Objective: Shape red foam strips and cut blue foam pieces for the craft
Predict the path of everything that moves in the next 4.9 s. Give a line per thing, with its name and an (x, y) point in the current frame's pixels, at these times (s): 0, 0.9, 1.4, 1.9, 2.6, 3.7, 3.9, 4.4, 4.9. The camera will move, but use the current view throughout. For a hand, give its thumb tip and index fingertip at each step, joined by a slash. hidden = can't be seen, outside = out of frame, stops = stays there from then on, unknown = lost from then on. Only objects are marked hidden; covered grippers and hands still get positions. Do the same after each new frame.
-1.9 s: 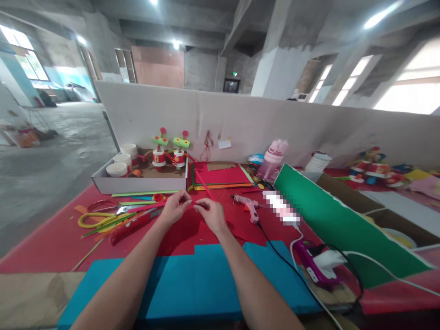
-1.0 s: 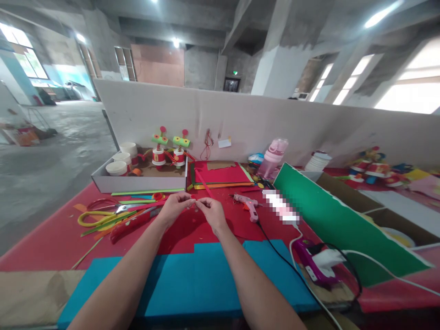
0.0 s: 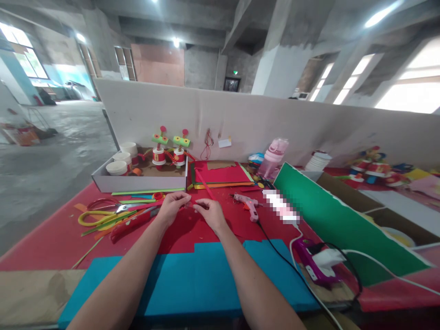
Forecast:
left hand: (192, 197)/(191, 201) (190, 195)/(189, 199) (199, 201)/(194, 206) (184, 192)/(185, 193) (190, 195)/(187, 202) (191, 195)/(187, 203) (191, 195)/(187, 202) (192, 195)/(187, 202) (198, 202)/(193, 207)
right hand: (193, 205)/(192, 204) (195, 203)/(193, 207) (197, 203)/(194, 206) (196, 204)/(195, 208) (194, 206)/(193, 203) (197, 203)/(201, 209) (198, 203)/(202, 209) (197, 204)/(198, 208) (198, 202)/(198, 208)

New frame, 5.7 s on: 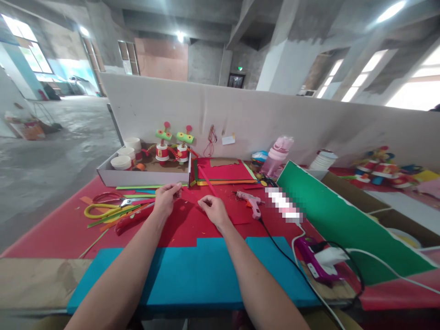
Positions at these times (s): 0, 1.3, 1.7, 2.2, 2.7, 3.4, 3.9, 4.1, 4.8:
left hand: (183, 184)/(181, 189) (194, 190)/(190, 196) (195, 190)/(190, 196) (201, 197)/(196, 202) (188, 187)/(183, 193) (202, 195)/(198, 201) (195, 190)/(191, 196) stops
right hand: (199, 200)/(199, 205) (197, 200)/(196, 197) (198, 199)/(196, 200) (200, 199)/(197, 201) (198, 201)/(196, 204) (201, 197)/(197, 199) (197, 199)/(198, 195) (198, 199)/(198, 196) (200, 198)/(199, 199)

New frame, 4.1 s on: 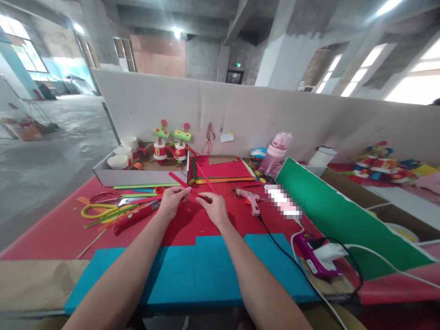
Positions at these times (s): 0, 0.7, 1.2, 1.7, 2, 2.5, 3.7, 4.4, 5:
left hand: (192, 189)/(188, 194) (191, 188)/(189, 193) (199, 195)/(193, 200) (186, 185)/(182, 190) (172, 179)/(170, 183) (200, 194)/(201, 195) (193, 189)/(189, 194) stops
right hand: (197, 198)/(197, 195) (199, 196)/(197, 198) (199, 196)/(196, 198) (198, 199)/(196, 201) (197, 201)/(195, 204) (203, 193)/(200, 194) (198, 198)/(198, 194) (200, 194)/(203, 200) (201, 196)/(198, 198)

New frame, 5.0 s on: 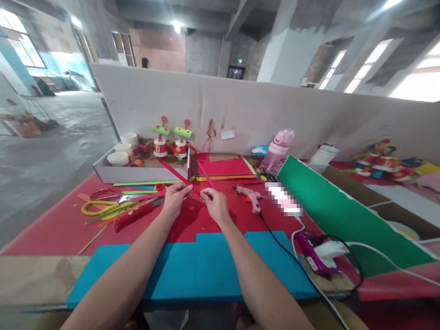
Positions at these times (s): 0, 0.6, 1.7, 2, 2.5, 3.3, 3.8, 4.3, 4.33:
left hand: (194, 186)/(190, 191) (199, 188)/(195, 195) (200, 191)/(196, 197) (195, 188)/(190, 194) stops

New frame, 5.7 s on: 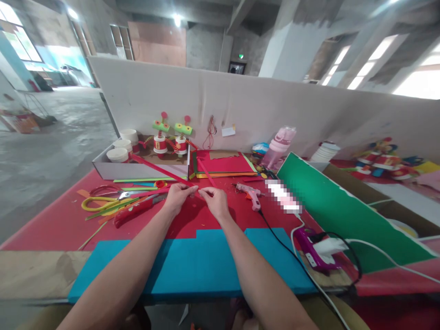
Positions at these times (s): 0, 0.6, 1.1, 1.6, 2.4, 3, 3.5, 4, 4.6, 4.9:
red foam strip: (179, 179) (177, 178) (176, 177) (174, 177) (172, 176) (173, 176) (173, 176) (173, 175) (176, 171) (174, 171)

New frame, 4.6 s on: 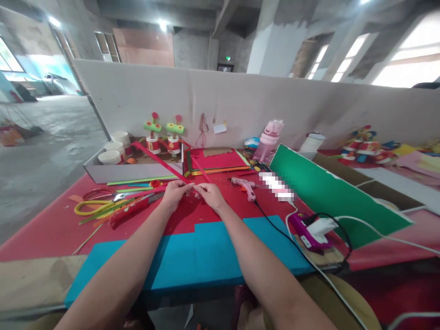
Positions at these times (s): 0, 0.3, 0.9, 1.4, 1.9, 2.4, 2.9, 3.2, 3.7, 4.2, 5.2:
red foam strip: (169, 168) (168, 168) (153, 171) (175, 176) (177, 175) (190, 176) (211, 185) (214, 185) (209, 185) (207, 187) (201, 176)
left hand: (195, 184)/(190, 191) (194, 184)/(188, 190) (173, 172)/(168, 178) (197, 180)/(194, 188) (181, 172)/(178, 179) (173, 170)/(169, 176) (195, 179)/(192, 188) (190, 176)/(188, 186) (174, 170)/(174, 182) (197, 181)/(192, 196) (176, 173)/(170, 186)
right hand: (194, 185)/(193, 194) (192, 186)/(192, 196) (197, 182)/(199, 194) (198, 178)/(198, 191) (201, 176)/(202, 190) (207, 174)/(206, 187) (198, 179)/(201, 190) (200, 180)/(204, 190) (202, 179)/(205, 189) (195, 181)/(197, 193) (222, 169)/(222, 184)

